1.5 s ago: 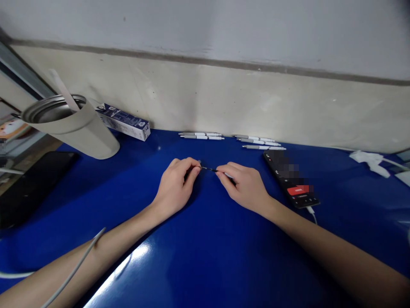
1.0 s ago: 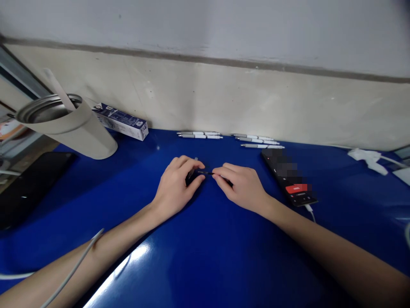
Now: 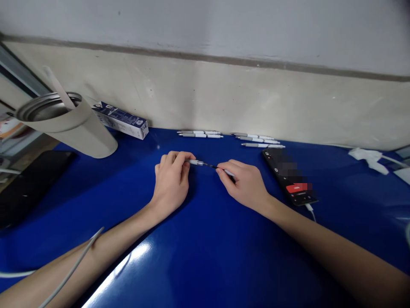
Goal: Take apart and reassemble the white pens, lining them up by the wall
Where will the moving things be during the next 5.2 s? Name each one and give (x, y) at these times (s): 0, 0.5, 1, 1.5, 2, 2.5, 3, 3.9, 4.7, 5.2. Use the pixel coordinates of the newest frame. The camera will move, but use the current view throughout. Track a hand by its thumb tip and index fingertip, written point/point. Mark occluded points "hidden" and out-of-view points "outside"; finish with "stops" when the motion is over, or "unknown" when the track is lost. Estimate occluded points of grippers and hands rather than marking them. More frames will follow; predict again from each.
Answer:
white pen with grey grip: (222, 169) (221, 170) (218, 170) (216, 173) (215, 174) (215, 174) (214, 173) (215, 174) (216, 176) (241, 164)
left hand: (187, 162)/(195, 161) (189, 164)/(198, 161) (195, 166)/(202, 164) (202, 171)/(207, 171) (204, 174)/(208, 173) (203, 174)/(205, 172) (203, 172)/(204, 167) (204, 171)/(203, 169) (207, 175)/(204, 180) (211, 177)/(206, 180)
right hand: (220, 170)/(216, 171) (219, 171)/(215, 172) (220, 175)/(214, 171) (217, 176)/(212, 174) (217, 176)/(213, 176) (217, 176)/(212, 176) (217, 176)/(213, 176) (217, 176)/(212, 176) (216, 179)/(212, 180) (225, 166)/(242, 182)

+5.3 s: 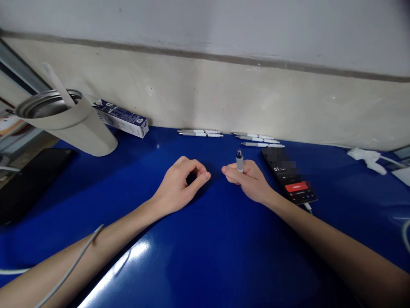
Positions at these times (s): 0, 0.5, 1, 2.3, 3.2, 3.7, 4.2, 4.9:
white pen with grey grip: (240, 165) (250, 164) (221, 177) (249, 134) hidden hidden hidden hidden
white pen with grey grip: (201, 135) (201, 135) (201, 135) (201, 135) (200, 136) (208, 168) (211, 173) (211, 176)
left hand: (209, 174)/(206, 178) (209, 172)/(206, 176) (214, 179)/(203, 181) (204, 174)/(202, 167) (205, 178)/(204, 174) (197, 166)/(201, 157) (204, 172)/(202, 173) (205, 173)/(199, 183)
right hand: (222, 168)/(242, 181) (229, 163)/(240, 181) (215, 179)/(222, 183) (243, 137)/(237, 136) (193, 136)/(197, 137) (208, 167)/(210, 172) (210, 175)/(211, 181) (210, 177)/(215, 182)

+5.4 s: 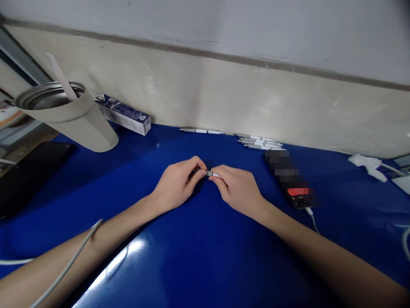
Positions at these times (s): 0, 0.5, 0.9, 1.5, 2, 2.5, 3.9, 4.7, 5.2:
white pen with grey grip: (213, 175) (212, 177) (213, 178) (214, 177) (213, 177) (214, 175) (221, 172) stops
left hand: (205, 170)/(205, 173) (205, 170)/(200, 180) (205, 171)/(201, 180) (206, 171)/(208, 168) (205, 168)/(195, 181) (206, 171)/(203, 174) (198, 163)/(199, 165) (198, 171)/(198, 164) (193, 163)/(200, 161)
right hand: (213, 176)/(214, 180) (213, 178)/(214, 184) (212, 178)/(214, 184) (213, 177)/(213, 181) (212, 178)/(210, 182) (213, 176)/(211, 180) (219, 171)/(216, 172) (219, 170)/(213, 170) (218, 171)/(213, 170)

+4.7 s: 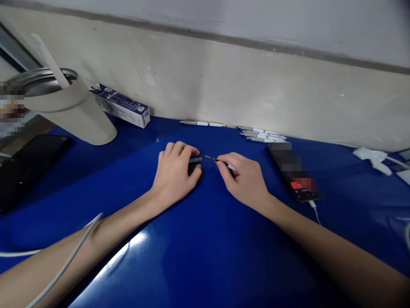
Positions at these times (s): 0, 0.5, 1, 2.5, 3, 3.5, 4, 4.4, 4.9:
grey pen grip section: (195, 160) (196, 154) (195, 153) (177, 148) (192, 162) (196, 161) (194, 159) (190, 155) (193, 158)
left hand: (199, 164)/(200, 157) (194, 155)/(202, 154) (195, 154)/(201, 154) (177, 153)/(180, 152) (193, 171)/(191, 169) (194, 163)/(194, 165) (186, 161)/(192, 164) (191, 157)/(191, 162) (193, 159)/(195, 164)

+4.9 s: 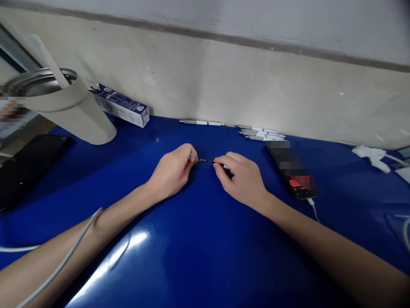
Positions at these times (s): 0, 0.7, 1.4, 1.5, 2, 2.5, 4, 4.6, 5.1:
grey pen grip section: (192, 157) (203, 168) (197, 153) (198, 154) (204, 159) (205, 161) hidden hidden hidden
left hand: (192, 158)/(194, 162) (199, 165)/(201, 168) (195, 156)/(199, 157) (195, 157)/(200, 157) (201, 162)/(208, 154) (204, 162)/(207, 160) (207, 161)/(206, 160) (205, 163)/(205, 165) (205, 164)/(206, 163)

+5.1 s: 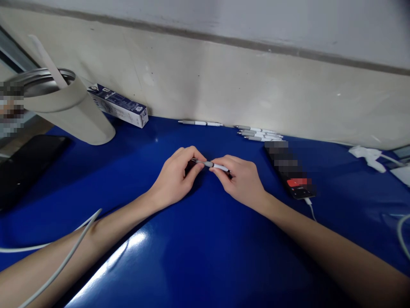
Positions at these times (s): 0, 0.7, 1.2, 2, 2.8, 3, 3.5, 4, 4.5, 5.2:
white pen with grey grip: (216, 166) (214, 163) (215, 165) (217, 166) (241, 153) (233, 160) (218, 169) (227, 153) (254, 125) hidden
white pen with grey grip: (201, 122) (201, 122) (201, 122) (201, 122) (201, 122) (201, 122) (201, 122) (201, 122) (201, 122) (213, 149)
left hand: (204, 164)/(205, 163) (202, 159)/(201, 154) (202, 155)/(198, 168) (208, 165)/(203, 158) (211, 175)/(212, 172) (214, 174)/(210, 170) (206, 161)/(200, 167) (208, 164)/(204, 145) (204, 169)/(208, 161) (194, 156)/(199, 143)
right hand: (215, 168)/(210, 168) (215, 165)/(211, 166) (214, 166)/(211, 169) (214, 169)/(218, 174) (225, 153)/(235, 170) (222, 157)/(233, 172) (212, 169)/(218, 177) (226, 155)/(224, 159) (238, 127)/(234, 126) (213, 149)/(210, 149)

